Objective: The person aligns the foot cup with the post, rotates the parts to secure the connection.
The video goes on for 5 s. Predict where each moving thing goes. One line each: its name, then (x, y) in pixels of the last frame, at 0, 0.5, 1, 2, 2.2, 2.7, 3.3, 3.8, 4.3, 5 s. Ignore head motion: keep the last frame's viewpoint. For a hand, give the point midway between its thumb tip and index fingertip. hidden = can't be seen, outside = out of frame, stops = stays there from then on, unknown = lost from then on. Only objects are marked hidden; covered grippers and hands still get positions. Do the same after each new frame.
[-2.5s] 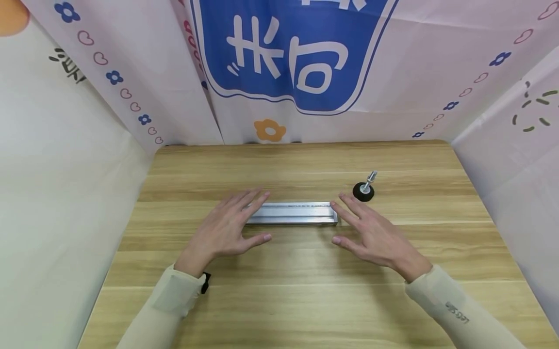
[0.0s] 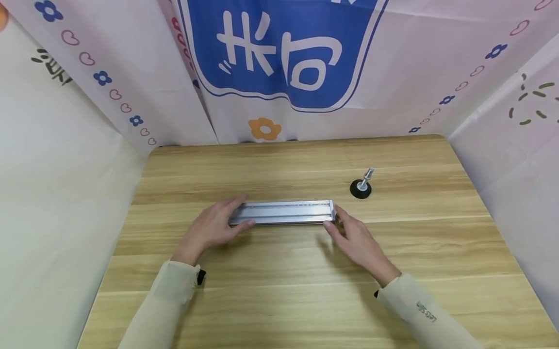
left hand: (244, 208) (234, 201) (227, 201) (226, 210) stops

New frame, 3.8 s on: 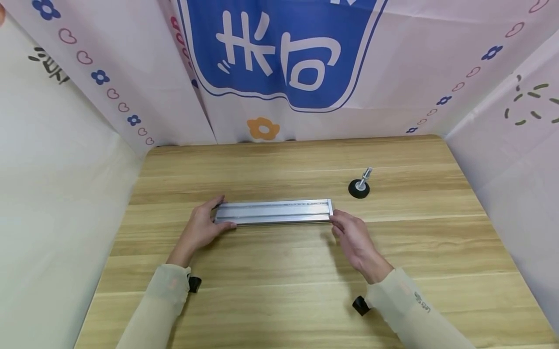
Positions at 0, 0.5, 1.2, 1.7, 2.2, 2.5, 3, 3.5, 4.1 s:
silver aluminum profile post: (274, 211) (274, 210) (275, 210) (275, 210) (277, 207) (278, 207) (281, 205) (284, 202) (288, 198)
left hand: (223, 209) (223, 208) (222, 209) (222, 210) (224, 210) (226, 210) (228, 212) (231, 213) (236, 213)
right hand: (325, 214) (325, 212) (327, 214) (323, 212) (323, 208) (324, 204) (325, 199) (327, 191) (329, 184)

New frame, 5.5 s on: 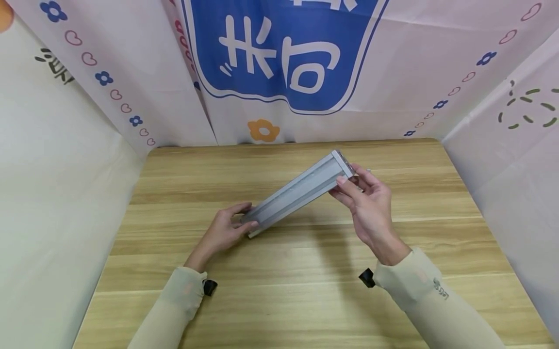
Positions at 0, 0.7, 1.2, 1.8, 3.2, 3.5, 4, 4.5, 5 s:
left hand: (247, 214) (252, 215) (255, 216) (261, 219) (276, 225) (279, 226) (282, 226) (283, 225) (286, 223)
right hand: (334, 172) (333, 168) (328, 167) (323, 166) (310, 166) (307, 167) (303, 168) stops

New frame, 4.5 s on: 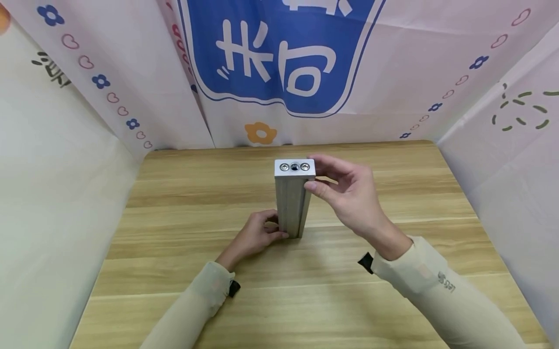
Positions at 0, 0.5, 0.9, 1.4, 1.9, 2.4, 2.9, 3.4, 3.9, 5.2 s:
left hand: (281, 227) (283, 225) (283, 223) (282, 219) (280, 214) (279, 208) (278, 202) (277, 194) (274, 186) (275, 174)
right hand: (300, 173) (300, 174) (299, 174) (299, 173) (300, 174) (300, 174) (300, 175) (300, 176) (311, 174) (351, 190)

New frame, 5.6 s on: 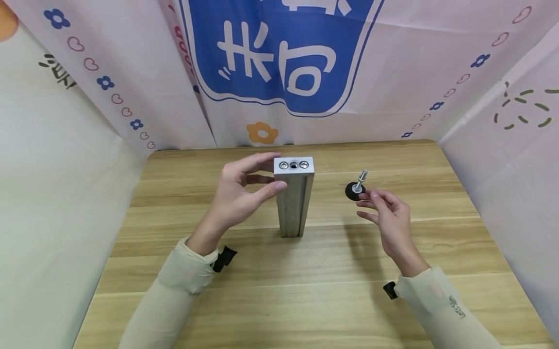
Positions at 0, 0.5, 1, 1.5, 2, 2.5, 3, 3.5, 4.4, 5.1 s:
right hand: (359, 191) (362, 190) (365, 192) (363, 191) (359, 191) (355, 191) (351, 192) (348, 192) (347, 191) (346, 187)

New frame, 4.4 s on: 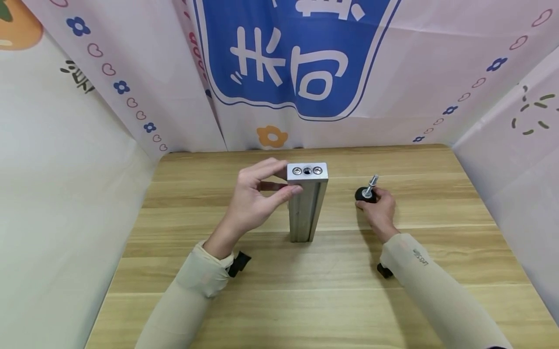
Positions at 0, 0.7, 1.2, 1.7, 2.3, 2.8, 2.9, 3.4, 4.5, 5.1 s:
black foot cup with threaded stud: (368, 192) (367, 189) (361, 184) (356, 182) (359, 178) (359, 177) (360, 176) (362, 174) (366, 169) (367, 170)
right hand: (357, 195) (356, 191) (348, 189) (345, 186) (346, 184) (347, 183) (348, 183) (349, 182) (351, 179) (354, 180)

